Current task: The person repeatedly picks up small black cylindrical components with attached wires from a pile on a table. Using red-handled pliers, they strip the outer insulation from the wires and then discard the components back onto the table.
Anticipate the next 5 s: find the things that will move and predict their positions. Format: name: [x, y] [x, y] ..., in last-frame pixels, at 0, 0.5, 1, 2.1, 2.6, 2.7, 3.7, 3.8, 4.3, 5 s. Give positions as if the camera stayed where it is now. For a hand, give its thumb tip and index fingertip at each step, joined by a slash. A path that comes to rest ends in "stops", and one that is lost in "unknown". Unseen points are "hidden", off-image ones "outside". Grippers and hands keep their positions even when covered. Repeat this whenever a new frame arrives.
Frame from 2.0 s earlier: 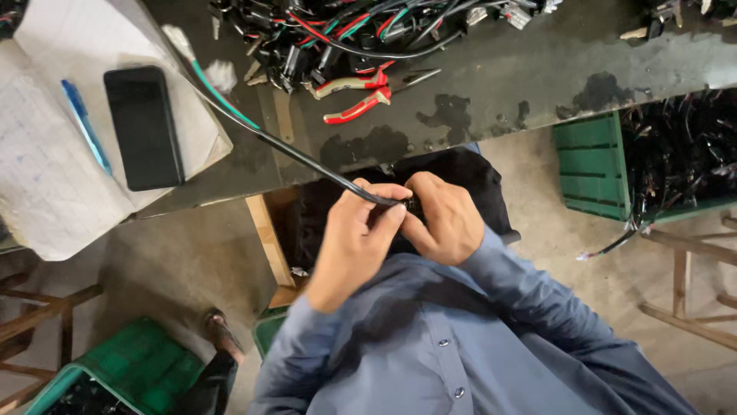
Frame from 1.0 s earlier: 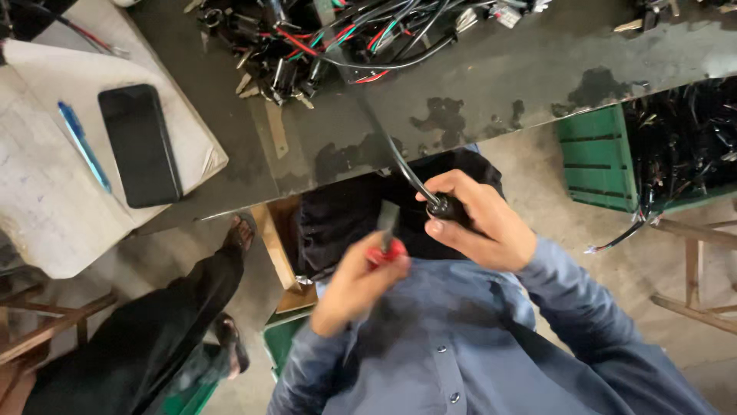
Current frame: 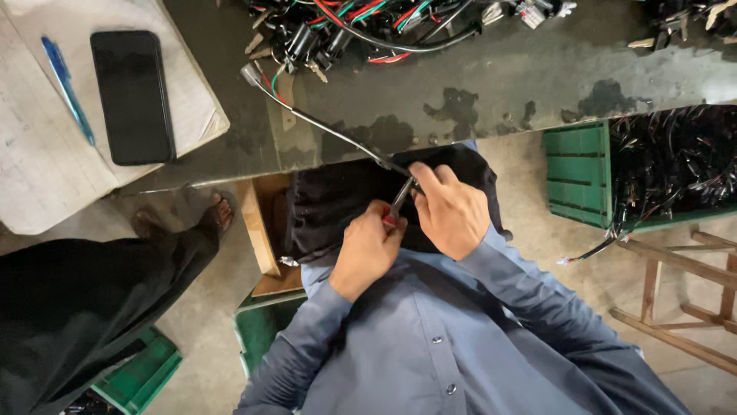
red-handled needle-nose pliers: [394, 213] [401, 214] [390, 212] [395, 79] [395, 79] [395, 79] [395, 79] [395, 79] [395, 79] [380, 180]
black ignition switch with cable: [394, 167] [406, 216] [459, 179] hidden hidden hidden hidden hidden hidden hidden
black ignition switch with cable: hidden hidden hidden [434, 193] [386, 197] [387, 192] [407, 175] [402, 180] [397, 187] [470, 158]
left hand: [401, 227]/[388, 219] [407, 220]/[406, 194] [396, 216]/[385, 201] [421, 216]/[420, 203] [311, 187]/[349, 198] [294, 166]/[340, 188] [406, 202]/[395, 166] [416, 204]/[419, 173] [411, 204]/[416, 190] [387, 191]/[380, 178]
right hand: [420, 196]/[418, 172] [434, 242]/[431, 220] [470, 189]/[472, 167] [490, 131]/[458, 149] [391, 214]/[392, 198] [393, 210]/[393, 193] [414, 201]/[415, 170] [417, 203]/[416, 177] [417, 207]/[411, 203] [458, 175]/[459, 151]

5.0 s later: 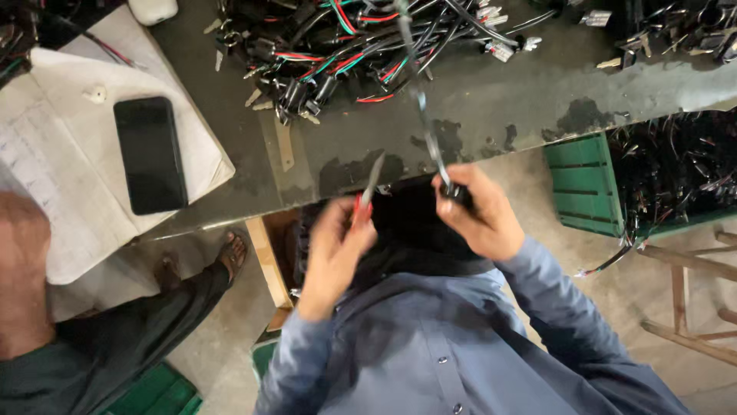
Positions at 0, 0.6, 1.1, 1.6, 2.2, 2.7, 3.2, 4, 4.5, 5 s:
red-handled needle-nose pliers: [363, 209] [370, 228] [380, 227] [380, 232] [356, 205] [372, 110] stops
black ignition switch with cable: [446, 180] [385, 188] [380, 182] [388, 238] hidden hidden hidden hidden hidden hidden
black ignition switch with cable: hidden hidden hidden hidden hidden hidden [420, 211] [382, 219] [370, 211] [373, 218]
left hand: [373, 218]/[366, 206] [384, 239]/[373, 223] [389, 232]/[374, 226] [393, 228]/[383, 209] [366, 216]/[351, 203] [363, 142]/[346, 103] [409, 219]/[421, 223] [298, 208]/[334, 218] [379, 221]/[367, 197] [381, 221]/[361, 192]
right hand: [436, 197]/[435, 174] [397, 214]/[389, 184] [403, 206]/[400, 181] [418, 261]/[404, 234] [552, 116]/[561, 97] [503, 55]/[505, 40] [420, 186]/[426, 188] [393, 232]/[391, 223] [395, 231]/[390, 205] [394, 234]/[390, 200]

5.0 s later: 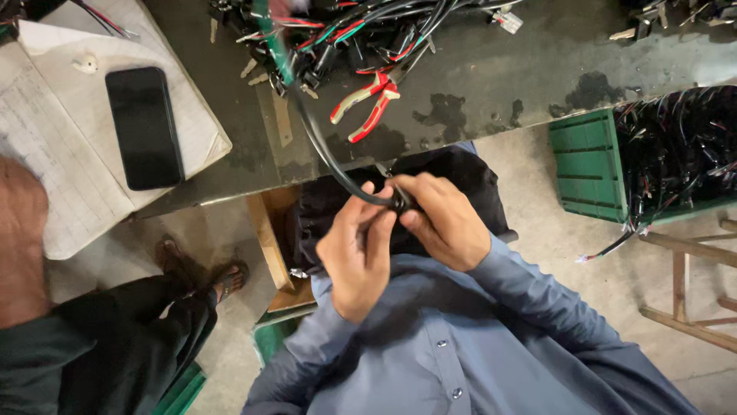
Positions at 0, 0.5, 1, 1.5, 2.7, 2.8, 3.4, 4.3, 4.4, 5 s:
red-handled needle-nose pliers: [381, 89] [381, 89] [381, 89] [387, 100] [394, 206] [392, 209] [407, 210] [402, 103] stops
black ignition switch with cable: [381, 202] [389, 210] [387, 211] [460, 135] [403, 157] [401, 160] [417, 221] hidden hidden hidden
left hand: [391, 205]/[370, 174] [410, 222]/[409, 195] [406, 225]/[411, 217] [394, 130]/[369, 87] [401, 216]/[386, 210] [402, 218]/[388, 211] [418, 204]/[412, 185] [390, 81]/[380, 44] [388, 30]/outside [377, 172]/[378, 175]
right hand: [402, 220]/[400, 184] [413, 224]/[415, 202] [415, 227]/[418, 225] [450, 162]/[456, 138] [423, 188]/[420, 164] [423, 188]/[423, 164] [450, 245]/[435, 220] [442, 193]/[445, 186] [419, 229]/[417, 222] [441, 191]/[428, 163]

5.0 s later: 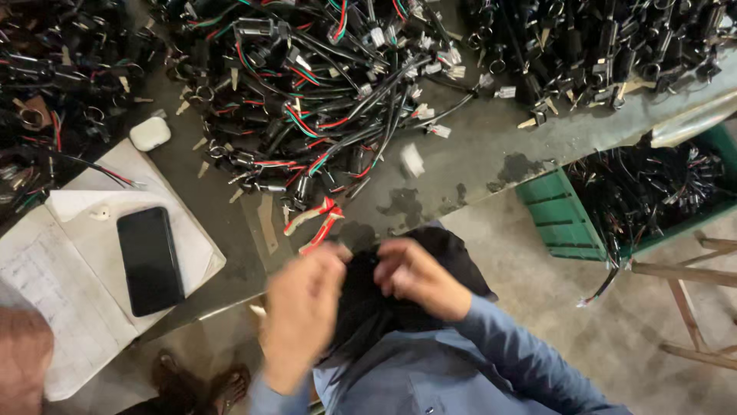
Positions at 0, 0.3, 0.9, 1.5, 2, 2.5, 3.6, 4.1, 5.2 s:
red-handled needle-nose pliers: [328, 212] [328, 212] [328, 212] [328, 212] [328, 212] [328, 212] [335, 235] [380, 319] [381, 308]
black ignition switch with cable: [357, 256] [392, 286] [367, 306] [350, 282] [354, 285] [377, 285] [392, 257] [399, 270] [386, 264]
left hand: [335, 265]/[338, 268] [395, 302]/[392, 288] [319, 292]/[343, 298] [363, 290]/[351, 271] [365, 292]/[351, 270] [388, 297]/[386, 279] [351, 233]/[324, 208] [394, 315]/[387, 304] [393, 306]/[382, 298]
right hand: [396, 270]/[382, 249] [410, 256]/[402, 265] [371, 329]/[372, 316] [374, 303]/[369, 282] [375, 303]/[368, 284] [393, 303]/[390, 293] [393, 282]/[394, 263] [408, 296]/[398, 270] [404, 290]/[404, 262]

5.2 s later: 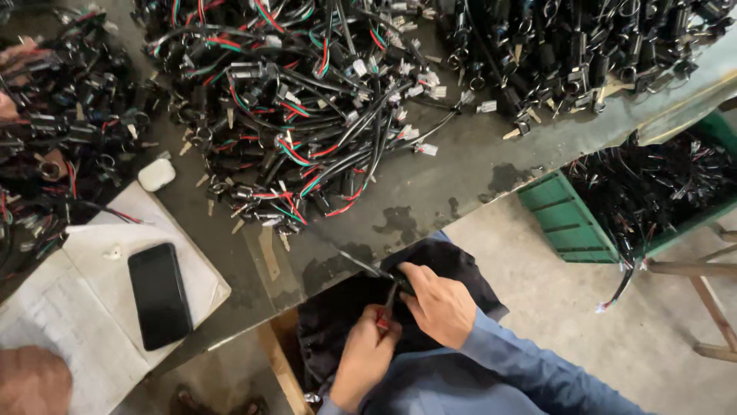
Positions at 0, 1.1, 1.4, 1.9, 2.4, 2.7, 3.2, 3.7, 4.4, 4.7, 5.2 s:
red-handled needle-nose pliers: [383, 318] [346, 285] [318, 241] stops
black ignition switch with cable: hidden hidden hidden [243, 168] [327, 269] [388, 300] [366, 299] [364, 309] [360, 299] [362, 289] [376, 297]
left hand: [398, 318]/[387, 311] [364, 288]/[346, 274] [331, 190]/[313, 166] [248, 164]/[237, 157] [333, 295]/[353, 294] [395, 318]/[400, 317] [369, 312]/[378, 324] [352, 300]/[347, 288] [362, 303]/[349, 285] [371, 301]/[358, 283] [388, 310]/[385, 292]
right hand: [405, 300]/[402, 272] [523, 173]/[558, 149] [475, 353]/[386, 324] [386, 344]/[369, 324] [389, 255]/[372, 208] [405, 264]/[383, 278] [399, 332]/[381, 306] [383, 322]/[383, 313] [378, 312]/[373, 304] [380, 305]/[374, 283] [396, 316]/[393, 299]

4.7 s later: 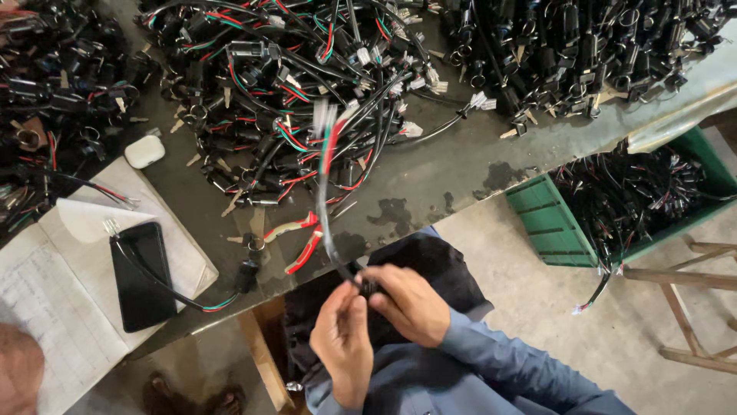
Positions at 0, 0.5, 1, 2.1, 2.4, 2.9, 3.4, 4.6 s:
red-handled needle-nose pliers: [312, 226] [312, 226] [312, 226] [321, 214] [350, 323] [367, 297] [365, 299] [359, 296]
black ignition switch with cable: [356, 281] [369, 290] [360, 299] [373, 247] [389, 266] [379, 264] [380, 263] [368, 277]
left hand: [364, 294]/[352, 275] [381, 304]/[379, 286] [365, 312]/[369, 298] [329, 221]/[316, 212] [367, 320]/[361, 313] [382, 299]/[374, 291] [378, 314]/[368, 298] [378, 292]/[367, 275]
right hand: [373, 299]/[368, 276] [388, 311]/[385, 294] [377, 310]/[379, 302] [373, 269]/[371, 248] [394, 287]/[387, 264] [393, 287]/[374, 263] [389, 288]/[378, 262] [381, 299]/[381, 278]

